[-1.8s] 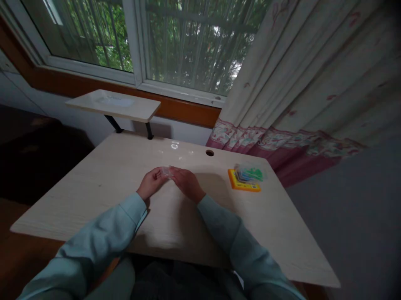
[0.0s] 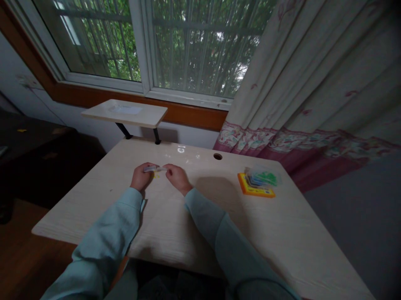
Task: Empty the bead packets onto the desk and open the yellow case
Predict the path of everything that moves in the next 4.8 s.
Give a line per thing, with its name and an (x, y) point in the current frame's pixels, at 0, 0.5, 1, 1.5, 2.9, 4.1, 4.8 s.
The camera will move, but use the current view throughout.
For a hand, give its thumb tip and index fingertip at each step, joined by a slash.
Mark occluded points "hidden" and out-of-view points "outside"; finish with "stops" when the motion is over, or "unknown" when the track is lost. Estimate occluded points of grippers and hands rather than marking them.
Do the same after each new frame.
small clear plastic box: (154, 168) (158, 171) (162, 157) (148, 154) stops
clear box for green beads: (266, 177) (266, 177) (266, 177) (266, 177) (190, 174) (181, 171) (157, 163)
green beads: (267, 178) (267, 178) (267, 178) (267, 178) (193, 178) (180, 173) (154, 164)
left hand: (151, 172)/(157, 167) (153, 173)/(159, 167) (152, 154)/(148, 147) (142, 153)/(135, 151) (190, 182)/(189, 170) (169, 164)/(179, 162) (152, 161)/(152, 155)
right hand: (169, 171)/(163, 168) (171, 173)/(164, 168) (173, 154)/(173, 149) (235, 182)/(229, 178) (195, 183)/(192, 173) (191, 158)/(190, 159) (167, 161)/(167, 159)

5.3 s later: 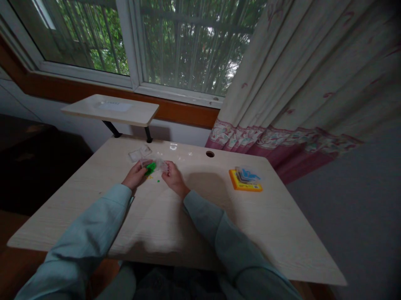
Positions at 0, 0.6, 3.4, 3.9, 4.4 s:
clear box for green beads: (154, 167) (154, 165) (123, 164) stops
clear box for blue beads: (249, 175) (249, 175) hidden (215, 158) (172, 173)
green beads: (150, 167) (156, 173) (158, 179) stops
blue beads: (249, 175) (249, 175) hidden (214, 159) (171, 173)
left hand: (150, 169)/(151, 162) (148, 171)/(152, 163) (126, 162)/(125, 155) (177, 175)/(178, 164) (173, 178)/(171, 166)

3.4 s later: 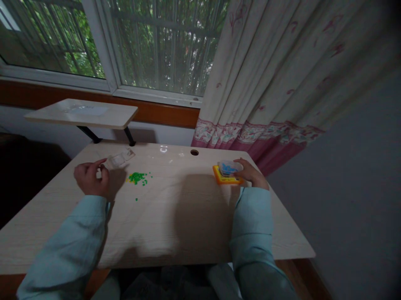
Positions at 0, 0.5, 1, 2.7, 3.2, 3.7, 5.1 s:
clear box for blue beads: hidden (194, 154) (153, 173) (140, 164) (144, 168) (147, 170) (148, 172)
blue beads: hidden (192, 155) (146, 171) (129, 165) (132, 170) (135, 174) (136, 180)
left hand: (105, 167)/(104, 160) (158, 174)/(159, 164) (154, 178)/(153, 167) (134, 163)/(133, 161) (141, 170)/(136, 161) (145, 173)/(141, 164) (143, 180)/(146, 168)

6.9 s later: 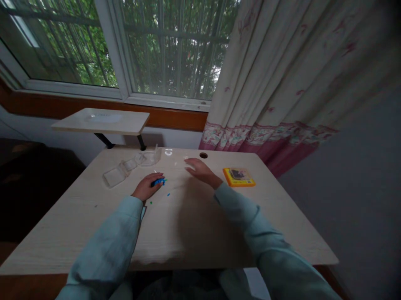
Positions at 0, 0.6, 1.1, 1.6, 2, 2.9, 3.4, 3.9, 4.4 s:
clear box for brown beads: (239, 173) (239, 173) (235, 168) (179, 168) (170, 168) (159, 175) (163, 174) stops
brown beads: (237, 173) (237, 173) (233, 168) (175, 168) (168, 168) (159, 176) (164, 177) (162, 173) (158, 175)
left hand: (164, 183)/(166, 176) (165, 185)/(168, 182) (168, 184)/(172, 183) (163, 175)/(167, 176) (168, 181)/(171, 182) (160, 182)/(157, 169) (163, 184)/(160, 167) (154, 173)/(153, 165) (153, 177)/(152, 169)
right hand: (182, 165)/(180, 158) (247, 180)/(244, 163) (237, 175)/(237, 163) (177, 176)/(179, 163) (171, 175)/(171, 163) (165, 182)/(161, 175) (172, 171)/(167, 168) (176, 166)/(172, 164) (177, 173)/(173, 173)

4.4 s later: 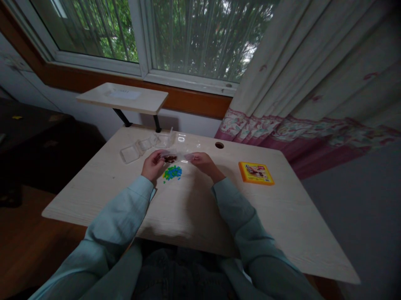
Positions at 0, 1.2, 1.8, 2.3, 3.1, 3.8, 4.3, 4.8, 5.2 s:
clear box for brown beads: (175, 157) (175, 153) (182, 156) (182, 141) stops
yellow plastic case: (256, 172) (256, 172) (256, 172) (256, 172) (256, 172) hidden hidden hidden (173, 162)
brown beads: (170, 158) (175, 168) stops
left hand: (165, 160)/(165, 152) (162, 159)/(163, 151) (167, 158)/(164, 146) (155, 155)/(159, 155) (184, 174)/(186, 162) (189, 174)/(191, 161) (191, 175)/(194, 169) (181, 171)/(180, 153) (171, 172)/(165, 146)
right hand: (189, 160)/(185, 159) (191, 155)/(186, 152) (195, 147)/(194, 146) (191, 133)/(193, 132) (243, 177)/(243, 156) unknown

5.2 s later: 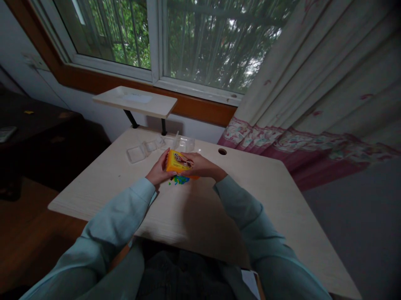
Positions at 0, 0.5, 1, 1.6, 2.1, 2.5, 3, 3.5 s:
yellow plastic case: (180, 163) (177, 159) (178, 155) (180, 154) (185, 156) (192, 165) (194, 165) (192, 151)
left hand: (176, 173)/(171, 149) (171, 163)/(172, 154) (168, 157)/(168, 152) (163, 155)/(162, 152) (169, 162)/(168, 155) (174, 170)/(176, 162) (175, 168)/(177, 161) (171, 159)/(163, 144)
right hand: (180, 175)/(176, 157) (178, 160)/(176, 154) (189, 146)/(184, 152) (198, 156)/(197, 155) (201, 161)/(202, 165) (207, 169)/(206, 166) (209, 168)/(207, 164) (212, 147)/(212, 144)

